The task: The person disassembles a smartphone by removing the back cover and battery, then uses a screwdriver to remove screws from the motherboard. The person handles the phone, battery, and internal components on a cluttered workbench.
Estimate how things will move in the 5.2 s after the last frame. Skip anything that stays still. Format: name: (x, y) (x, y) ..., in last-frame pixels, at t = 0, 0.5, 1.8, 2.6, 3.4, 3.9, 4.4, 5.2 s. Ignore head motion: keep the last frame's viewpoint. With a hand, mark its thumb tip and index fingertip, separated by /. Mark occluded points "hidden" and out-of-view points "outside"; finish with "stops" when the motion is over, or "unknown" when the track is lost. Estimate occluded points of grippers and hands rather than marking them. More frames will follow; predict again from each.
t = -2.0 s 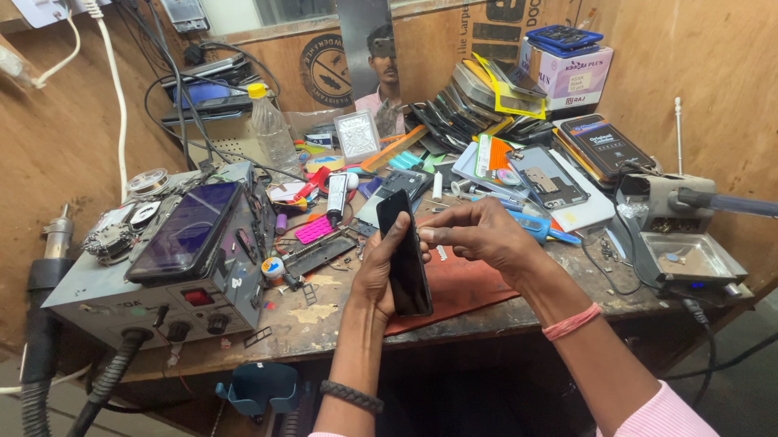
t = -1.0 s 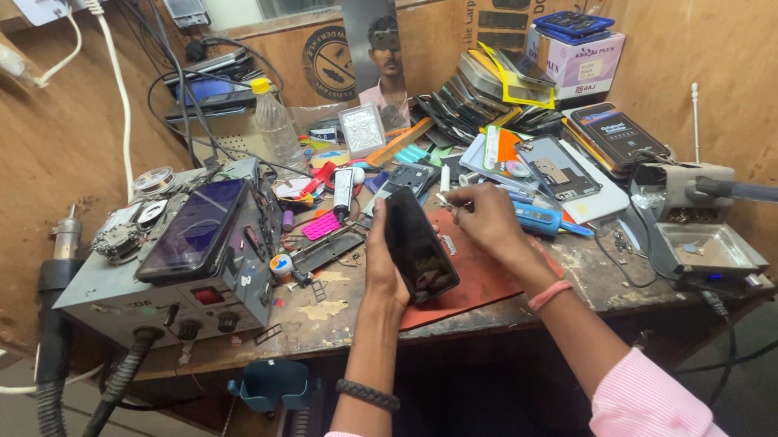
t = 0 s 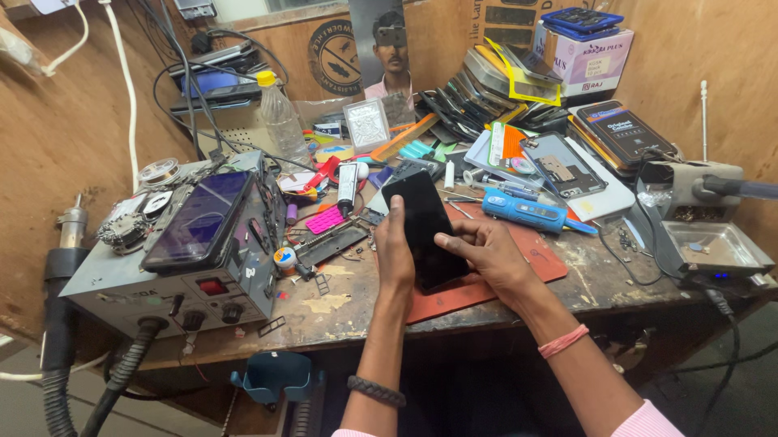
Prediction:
black smartphone: (424, 231) (432, 221) (452, 218) (461, 214) (459, 205) (466, 217) stops
white phone battery with yellow edges: hidden hidden (455, 234) (461, 219) (457, 221) (417, 224) (349, 238) (364, 307)
left hand: (397, 196)/(424, 210) (423, 205)/(420, 203) (450, 205)/(445, 201) (470, 230)/(462, 221) (477, 246)/(460, 247) (398, 232)/(399, 234) (339, 246)/(331, 231) (381, 328)/(376, 313)
right hand: (439, 238)/(433, 240) (446, 233)/(436, 230) (474, 210)/(440, 220) (489, 203)/(456, 201) (486, 200)/(435, 221) (496, 199)/(458, 198) (503, 192)/(443, 210) (506, 191)/(447, 207)

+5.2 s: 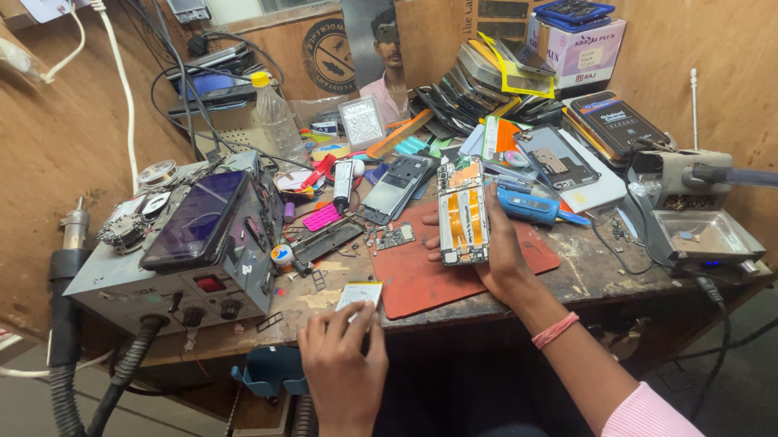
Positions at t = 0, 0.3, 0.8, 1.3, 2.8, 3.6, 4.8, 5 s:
white phone battery with yellow edges: (359, 302) (352, 284) (346, 279) (339, 281) stops
left hand: (375, 323)/(369, 308) (370, 298)/(364, 287) (393, 282)/(389, 269) (429, 233)/(435, 223) (443, 202)/(439, 192) (441, 209)/(432, 198) (438, 214)/(436, 200) (458, 219)/(454, 213)
right hand: (496, 184)/(439, 202) (490, 189)/(438, 201) (495, 183)/(451, 192) (503, 179)/(465, 186) (479, 207)/(449, 203) (471, 212)/(443, 213) (493, 201)/(462, 199) (496, 198)/(466, 199)

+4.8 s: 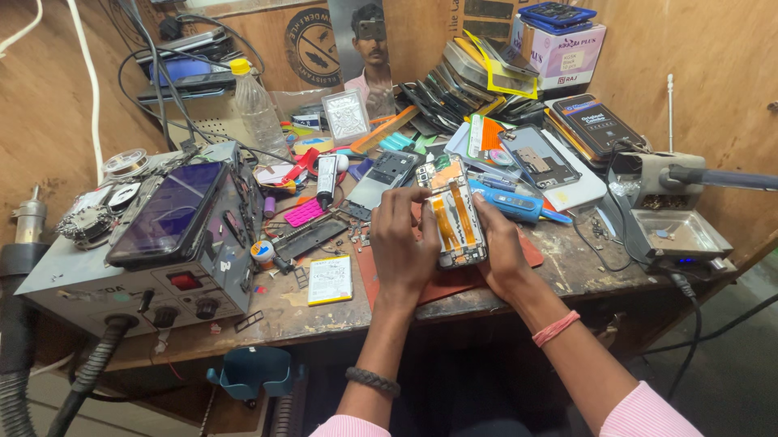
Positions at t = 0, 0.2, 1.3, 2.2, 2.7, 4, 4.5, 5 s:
orange flex cable: (442, 225) (447, 209) (449, 201) (448, 202) (412, 224) (338, 277) (343, 267) (335, 273)
left hand: (428, 209)/(426, 195) (448, 214)/(444, 208) (470, 239)/(465, 230) (474, 245)/(468, 237) (430, 226)/(428, 217) (338, 288)/(331, 275) (360, 260)/(358, 243) (439, 220)/(435, 211)

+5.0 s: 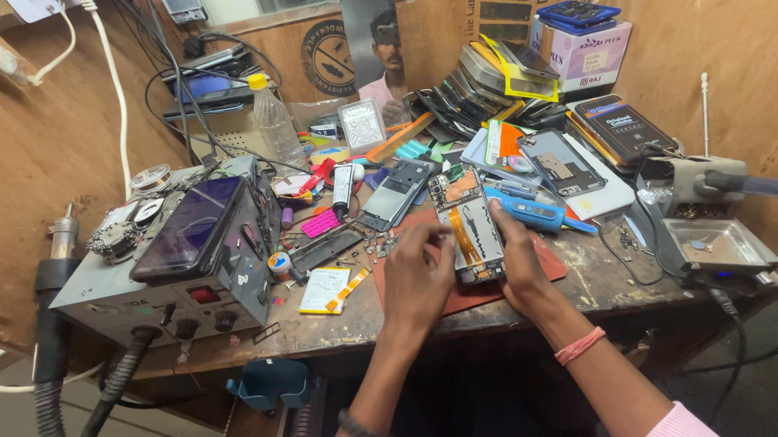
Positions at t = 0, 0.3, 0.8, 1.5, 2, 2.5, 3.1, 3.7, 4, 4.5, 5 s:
black smartphone: (468, 226) (471, 228) (467, 233) (466, 238) stops
left hand: (452, 239)/(449, 229) (452, 215)/(447, 204) (443, 214)/(446, 203) (438, 234)/(445, 212) (434, 228)/(438, 213) (434, 237)/(439, 215) (433, 225)/(429, 212) (432, 230)/(439, 212) (430, 230)/(437, 213) stops
right hand: (495, 204)/(468, 208) (493, 208)/(468, 209) (489, 210)/(465, 213) (487, 209)/(458, 222) (485, 210)/(456, 221) (484, 210)/(456, 223) (482, 211)/(453, 230) (482, 214)/(454, 226) (481, 212)/(452, 225) (480, 215)/(452, 229) (480, 215)/(454, 233)

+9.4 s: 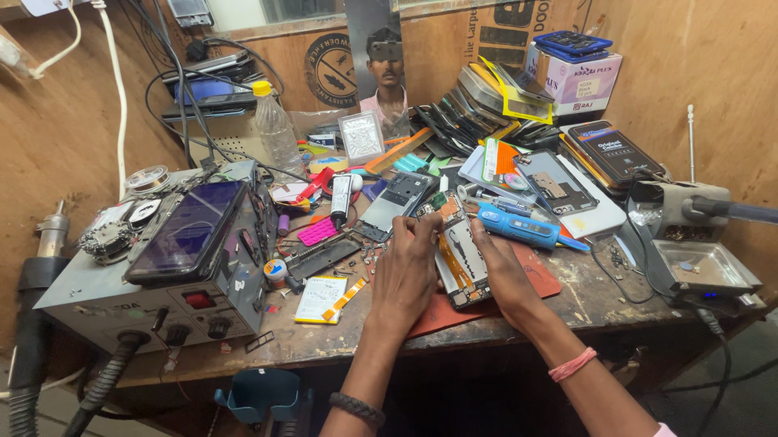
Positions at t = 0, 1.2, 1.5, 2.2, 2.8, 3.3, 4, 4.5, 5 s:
black smartphone: (459, 252) (461, 254) (465, 240) stops
left hand: (427, 242)/(436, 222) (436, 241)/(430, 229) (431, 233)/(422, 227) (436, 241)/(428, 225) (445, 255)/(442, 249) (440, 256)/(440, 248) (442, 256)/(442, 250) (475, 306)/(455, 272) (473, 305)/(456, 274)
right hand: (478, 225)/(451, 236) (483, 223)/(453, 234) (492, 219)/(462, 220) (495, 219)/(461, 223) (496, 220)/(469, 220) (504, 217)/(467, 220) (507, 215)/(464, 222) (502, 216)/(471, 219) (499, 214)/(467, 224)

